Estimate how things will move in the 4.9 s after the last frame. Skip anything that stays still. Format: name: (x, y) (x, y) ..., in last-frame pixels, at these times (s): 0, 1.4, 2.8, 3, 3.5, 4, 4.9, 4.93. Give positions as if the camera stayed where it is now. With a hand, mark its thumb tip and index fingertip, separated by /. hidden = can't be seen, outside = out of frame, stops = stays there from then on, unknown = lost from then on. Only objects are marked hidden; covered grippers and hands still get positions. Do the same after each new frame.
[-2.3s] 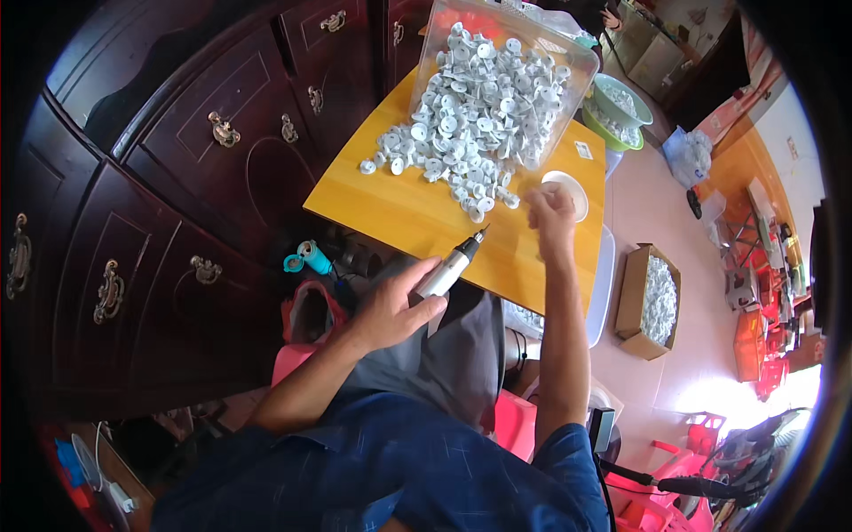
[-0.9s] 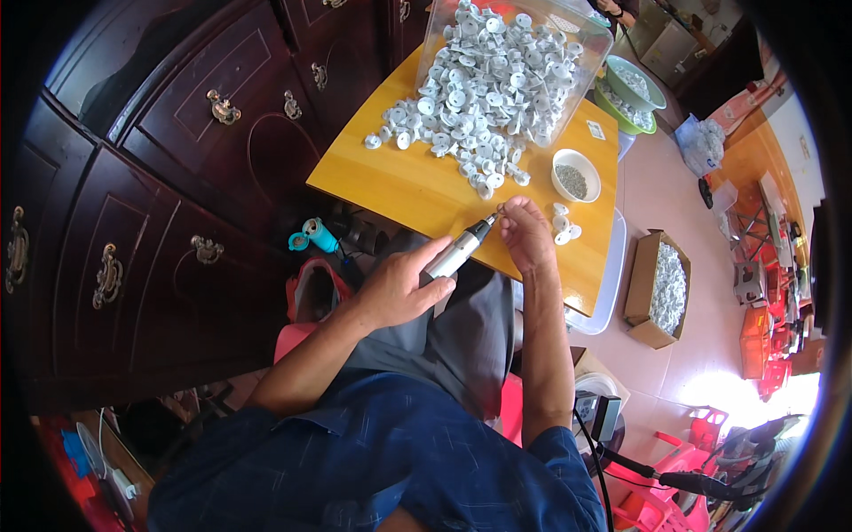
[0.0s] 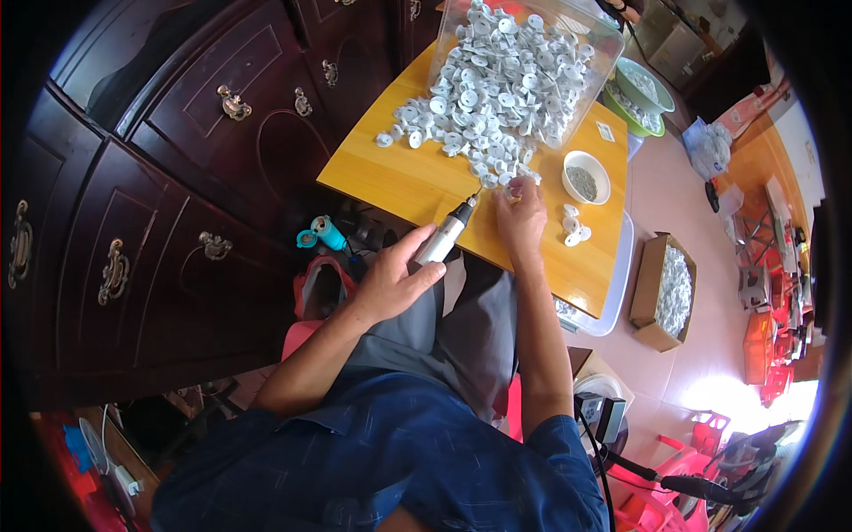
silver electric screwdriver: (446, 234) (473, 251) (469, 250) (470, 249) (463, 251) (449, 246) (458, 241) (460, 242)
white round plastic part: (514, 192) (516, 213) (511, 216) (510, 216) (539, 218) (554, 218) stops
left hand: (440, 266)/(435, 226) (466, 282)/(462, 239) (463, 276)/(461, 247) (464, 275)/(462, 244) (460, 279)/(456, 243) (443, 275)/(440, 236) (448, 275)/(448, 229) (450, 276)/(451, 230)
right hand: (497, 194)/(514, 182) (506, 215)/(508, 201) (500, 221)/(504, 206) (498, 222)/(502, 206) (543, 219)/(543, 207) (577, 170)/(578, 168) (578, 169)/(578, 160) (577, 172)/(579, 161)

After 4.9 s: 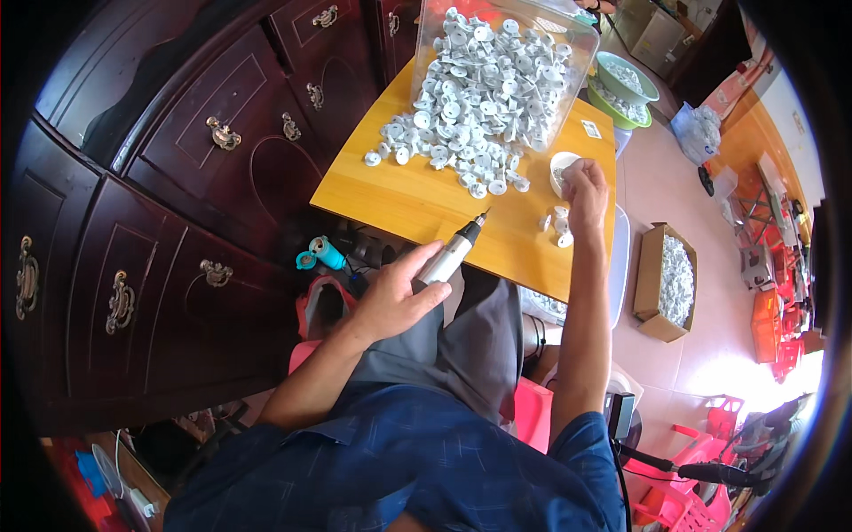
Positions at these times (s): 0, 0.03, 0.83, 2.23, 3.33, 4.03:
right hand: (566, 170)/(566, 161) (565, 174)/(566, 162) (502, 217)/(501, 213) (500, 205)/(498, 194) (493, 210)/(495, 204) (488, 213)/(489, 201)

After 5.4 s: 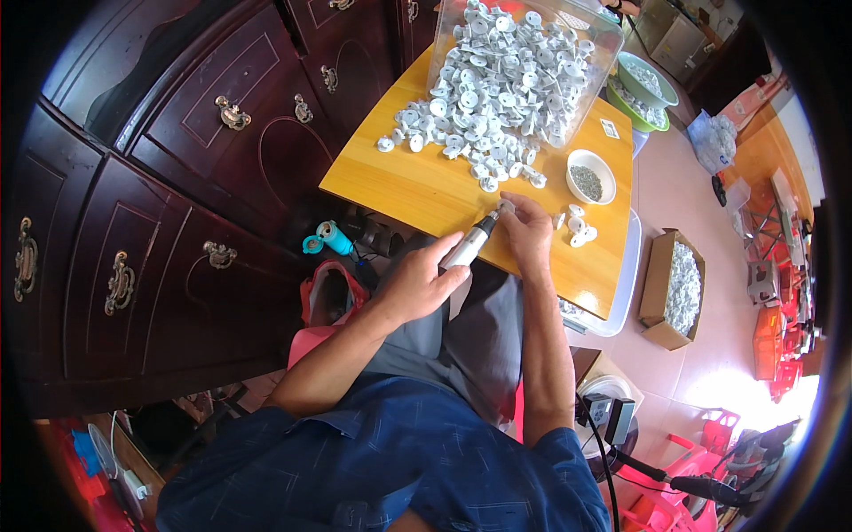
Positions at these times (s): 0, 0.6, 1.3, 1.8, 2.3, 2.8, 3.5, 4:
silver electric screwdriver: (470, 245) (468, 250) (459, 251) (463, 249) (463, 251) (464, 255) (469, 264) (464, 247)
white round plastic part: (506, 206) (533, 213) (564, 222) (564, 222) (564, 222) (564, 222) hidden hidden
left hand: (462, 269)/(460, 234) (463, 278)/(460, 238) (451, 281)/(450, 235) (457, 284)/(452, 242) (457, 281)/(454, 236) (458, 284)/(457, 240) (460, 292)/(468, 254) (456, 282)/(452, 241)
right hand: (501, 210)/(502, 197) (549, 221)/(551, 212) (577, 176)/(580, 175) (582, 171)/(580, 166) (525, 192)/(524, 188) (517, 208)/(517, 202) (526, 218)/(526, 212) (533, 197)/(543, 182)

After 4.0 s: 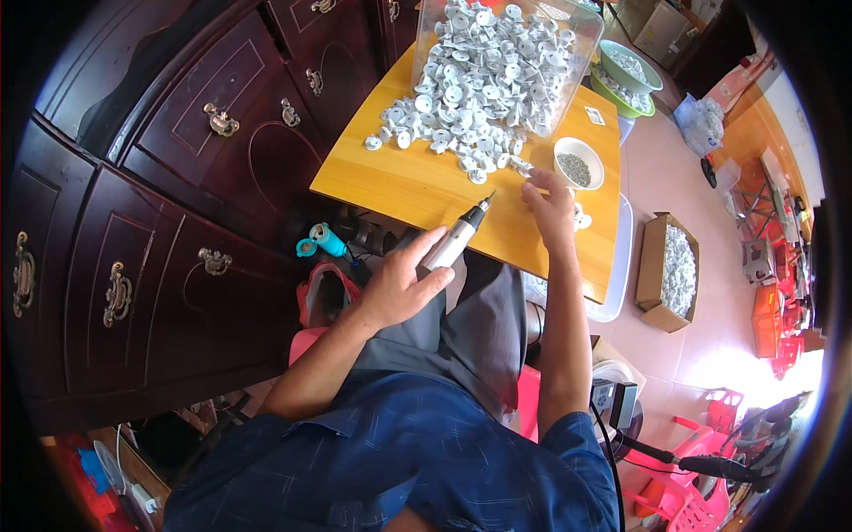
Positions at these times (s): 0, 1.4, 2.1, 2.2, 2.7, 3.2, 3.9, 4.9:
silver electric screwdriver: (455, 239) (469, 253) (468, 253) (469, 253) (470, 253) (469, 253) (469, 251) (462, 250)
white round plastic part: (526, 169) (527, 211) (519, 209) (517, 210) (515, 211) (513, 211) (512, 212) (543, 214)
left hand: (450, 274)/(443, 234) (463, 283)/(459, 239) (465, 281)/(459, 239) (466, 282)/(460, 239) (464, 281)/(460, 240) (465, 280)/(460, 240) (463, 275)/(459, 237) (458, 277)/(449, 239)
right hand: (522, 187)/(531, 172) (525, 206)/(527, 202) (515, 206)/(510, 200) (515, 206)/(510, 198) (512, 209)/(510, 199) (510, 210)/(508, 201) (507, 211)/(506, 201) (545, 212)/(548, 199)

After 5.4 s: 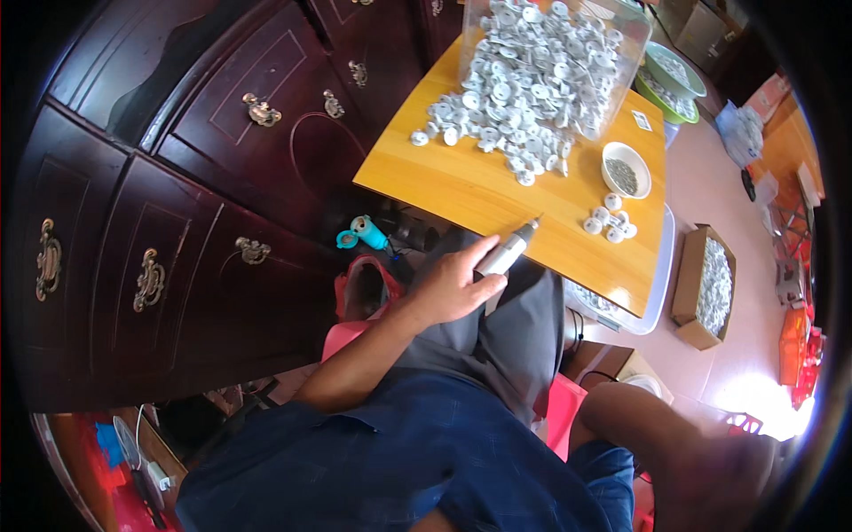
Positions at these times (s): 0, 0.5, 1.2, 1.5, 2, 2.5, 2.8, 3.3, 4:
silver electric screwdriver: (507, 251) (516, 228) (524, 202) stops
left hand: (501, 280)/(494, 240) (510, 255)/(505, 209) (515, 229)/(526, 193) (516, 227)/(526, 191) (517, 228)/(528, 193) (518, 218)/(527, 191) stops

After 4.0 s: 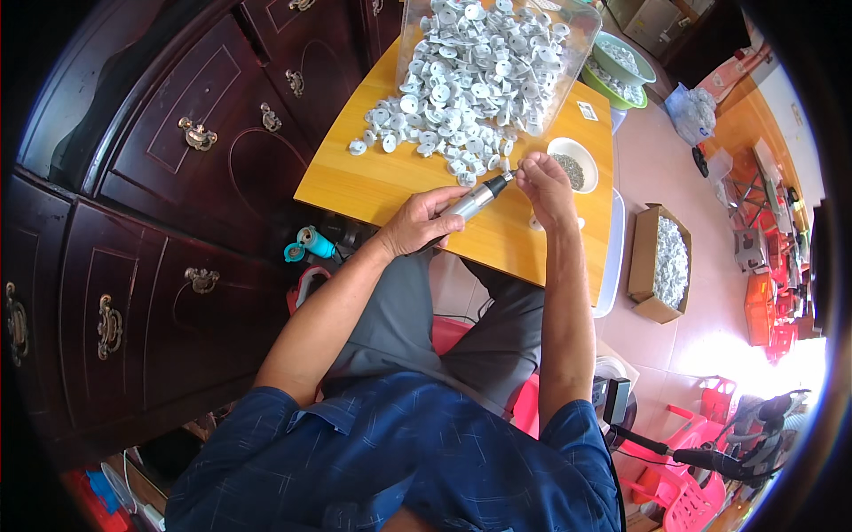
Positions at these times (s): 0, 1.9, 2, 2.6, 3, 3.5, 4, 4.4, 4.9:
white round plastic part: hidden (506, 171) (506, 172) (522, 177) (527, 178) (528, 177) (525, 177) (523, 177) hidden
right hand: (527, 159)/(527, 158) (500, 177)/(510, 161) (499, 178)/(510, 162) (521, 175)/(524, 163) (523, 177)/(524, 163) (522, 177)/(524, 164) (519, 178)/(521, 165) (518, 179)/(519, 167) (521, 187)/(521, 178)

